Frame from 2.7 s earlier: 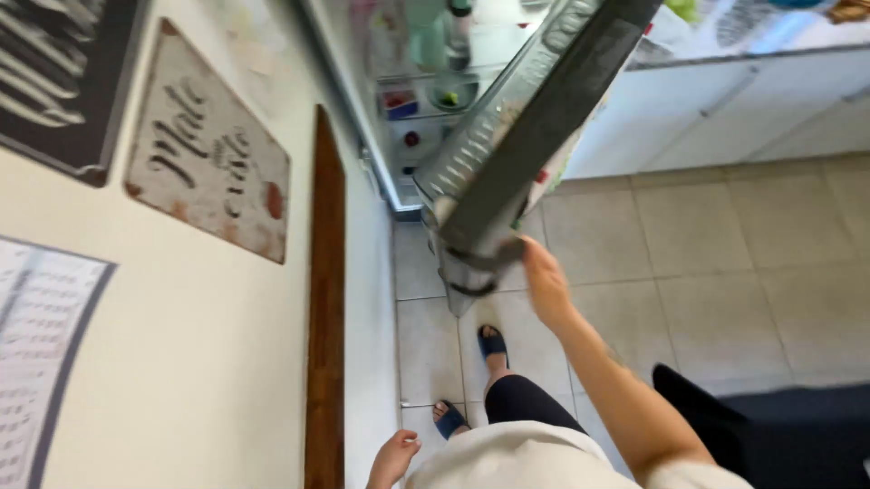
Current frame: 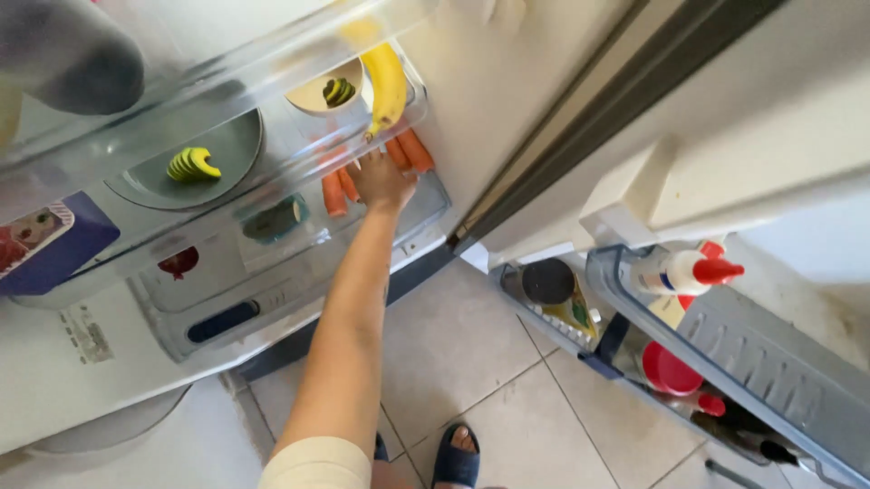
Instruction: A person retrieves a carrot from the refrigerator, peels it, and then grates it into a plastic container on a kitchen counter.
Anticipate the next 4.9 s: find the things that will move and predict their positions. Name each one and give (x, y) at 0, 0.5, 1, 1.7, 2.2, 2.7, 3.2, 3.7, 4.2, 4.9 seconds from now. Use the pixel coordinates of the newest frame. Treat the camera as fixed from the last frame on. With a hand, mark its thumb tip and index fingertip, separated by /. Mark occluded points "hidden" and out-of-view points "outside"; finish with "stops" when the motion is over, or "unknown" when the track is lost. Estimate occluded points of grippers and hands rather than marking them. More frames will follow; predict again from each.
refrigerator door: (707, 278) (707, 278) (774, 229) (394, 275) (394, 275) (394, 275) hidden hidden hidden hidden
thick carrot: (377, 166) (413, 311) hidden hidden hidden hidden outside outside outside outside
left hand: (416, 174)/(393, 160) (409, 339)/(400, 318) unknown

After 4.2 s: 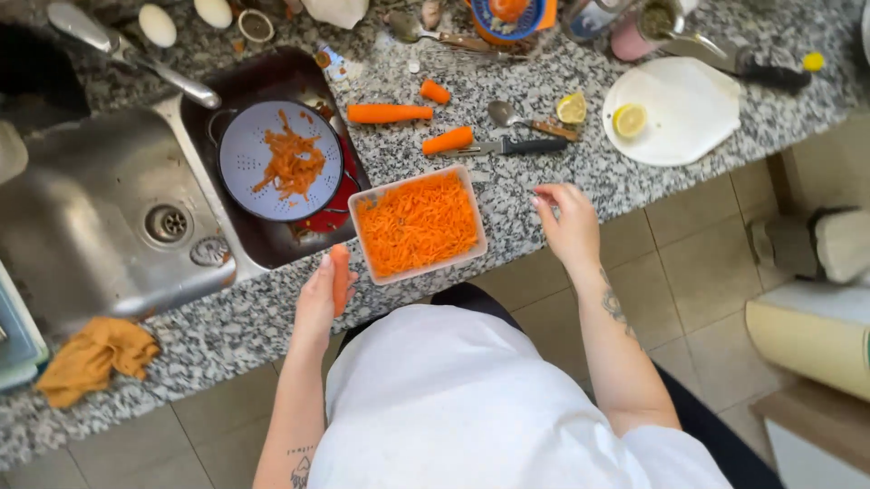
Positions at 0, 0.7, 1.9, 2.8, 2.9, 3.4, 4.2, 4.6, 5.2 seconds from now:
thick carrot: (339, 278) (390, 255) (376, 264) (403, 266) (407, 269) (414, 266) (379, 267) (376, 266) (339, 284)
plastic container of grated carrot: (417, 224) (434, 212) (431, 206) (457, 210) (455, 209) (469, 205) stops
left hand: (327, 255)/(344, 261) (385, 236)/(393, 245) (366, 240)/(382, 243) (397, 244)/(407, 247) (402, 243)/(413, 247) (409, 243)/(428, 253) (356, 242)/(393, 262) (353, 242)/(392, 262) (314, 262)/(356, 271)
right hand: (535, 198)/(535, 191) (500, 206)/(492, 177) (468, 196)/(452, 181) (459, 205)/(451, 178) (480, 206)/(484, 180) (465, 234)/(458, 204) (472, 215)/(458, 205) (480, 226)/(455, 215) (536, 152)/(536, 136)

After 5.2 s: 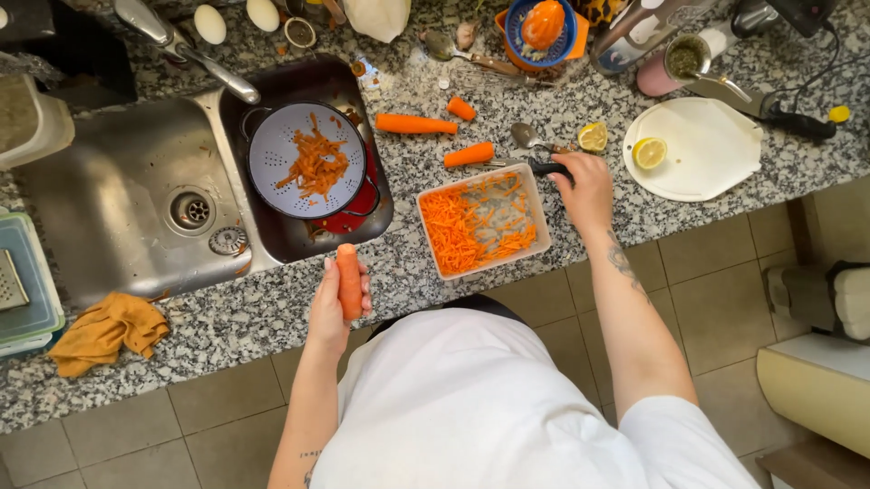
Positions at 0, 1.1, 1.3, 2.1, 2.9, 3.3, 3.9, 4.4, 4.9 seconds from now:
thick carrot: (349, 281) (351, 266) (357, 263) (293, 249) (244, 219) (283, 239) (307, 262) (290, 237) (267, 229)
black-handled peeler knife: (533, 166) (599, 162) (486, 192) (277, 225) (237, 170) (267, 212) (303, 245) (266, 217) (254, 168)
left hand: (328, 257)/(366, 270) (359, 275)/(358, 249) (353, 272)/(363, 247) (290, 261)/(298, 237) (220, 215)/(236, 197) (257, 244)/(268, 221) (282, 270)/(281, 250) (276, 246)/(271, 240) (294, 236)/(284, 222)
right hand: (554, 172)/(554, 157) (613, 173)/(614, 164) (501, 206)/(495, 198) (307, 256)/(334, 239) (282, 177)/(285, 199) (300, 274)/(324, 221) (328, 284)/(348, 246) (294, 222)/(327, 228) (303, 191)/(289, 163)

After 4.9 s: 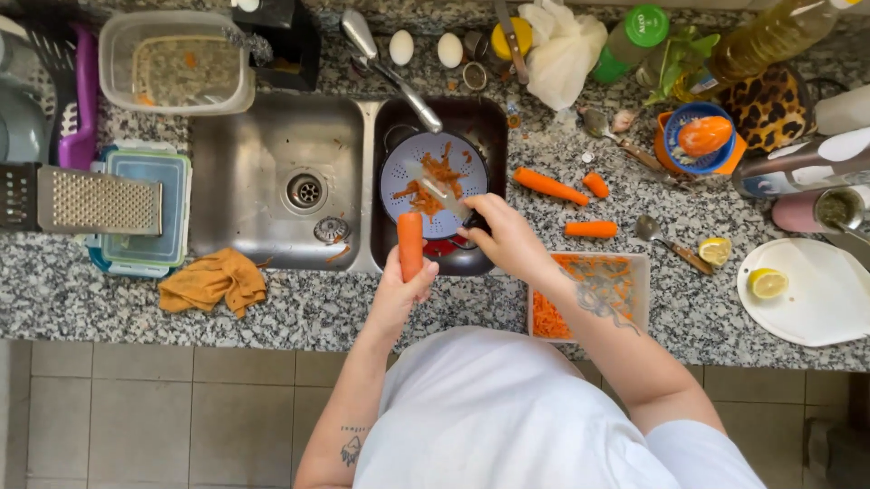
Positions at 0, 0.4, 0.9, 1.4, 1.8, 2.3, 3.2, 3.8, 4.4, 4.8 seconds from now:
black-handled peeler knife: (457, 206) (455, 276) (472, 217) (466, 216) (447, 247) (438, 282) (457, 244) (460, 231) (469, 218) (481, 208)
left hand: (436, 263)/(424, 244) (444, 278)/(434, 256) (432, 280)/(421, 274) (420, 277)/(410, 260) (414, 278)/(405, 263) (433, 277)/(420, 270) (424, 284)/(418, 276) (423, 286)/(418, 278) (423, 290)/(413, 278) (432, 276)/(414, 275)
right hand: (466, 229)/(462, 200) (469, 291)/(454, 261) (482, 233)/(472, 210) (481, 236)/(467, 222) (466, 260)/(452, 242) (454, 293)/(441, 275) (476, 257)/(460, 241) (472, 246)/(465, 227) (484, 232)/(471, 215) (494, 223)/(484, 202)

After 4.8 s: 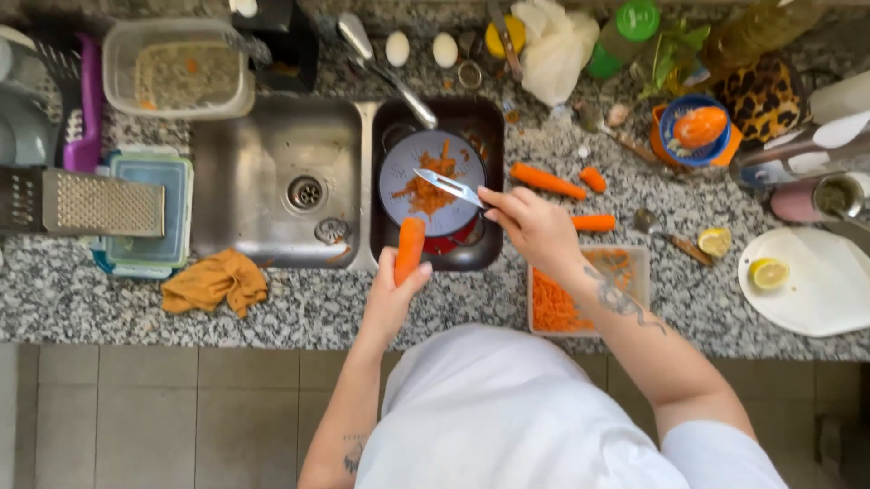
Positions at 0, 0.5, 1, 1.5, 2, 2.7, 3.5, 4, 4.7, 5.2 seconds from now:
black-handled peeler knife: (476, 198) (467, 216) (439, 273) (450, 243) (473, 199) (451, 247) (451, 238) (464, 215) (450, 230) (480, 188)
left hand: (430, 267)/(412, 267) (431, 268)/(420, 260) (423, 274)/(415, 265) (425, 276)/(419, 269) (423, 265)/(419, 265) (432, 279)/(423, 272) (426, 271)/(424, 264) (412, 262)/(420, 263) (419, 281)/(413, 274) (430, 287)/(425, 276)
right hand: (490, 214)/(479, 193) (475, 227)/(471, 215) (458, 284)/(442, 267) (469, 255)/(454, 241) (484, 212)/(475, 194) (468, 262)/(455, 245) (471, 252)/(455, 234) (476, 229)/(467, 207) (468, 242)/(454, 233) (491, 201)/(483, 183)

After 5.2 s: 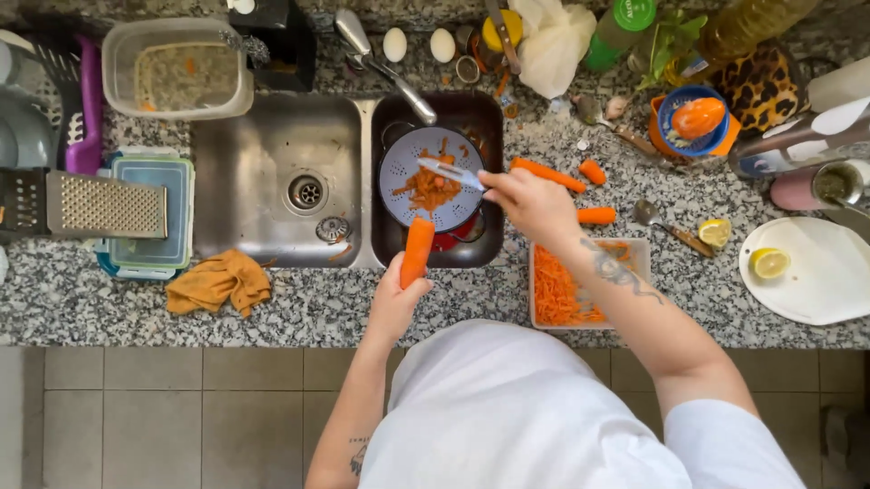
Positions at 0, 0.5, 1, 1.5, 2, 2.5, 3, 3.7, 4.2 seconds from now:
black-handled peeler knife: (478, 182) (447, 261) (458, 210) (461, 203) (470, 183) (472, 185) (453, 228) (497, 231) (707, 281)
left hand: (431, 282)/(426, 271) (422, 263)/(422, 260) (419, 265)/(415, 268) (432, 270)/(422, 275) (434, 273)/(425, 266) (432, 279)/(425, 271) (427, 285)/(421, 275) (387, 238)/(412, 227) (443, 246)/(439, 244)
right hand: (489, 195)/(481, 177) (462, 276)/(447, 257) (467, 224)/(462, 208) (473, 215)/(466, 199) (481, 198)/(474, 180) (481, 199)/(475, 183) (472, 238)/(457, 221) (515, 245)/(500, 226) (701, 302)/(718, 284)

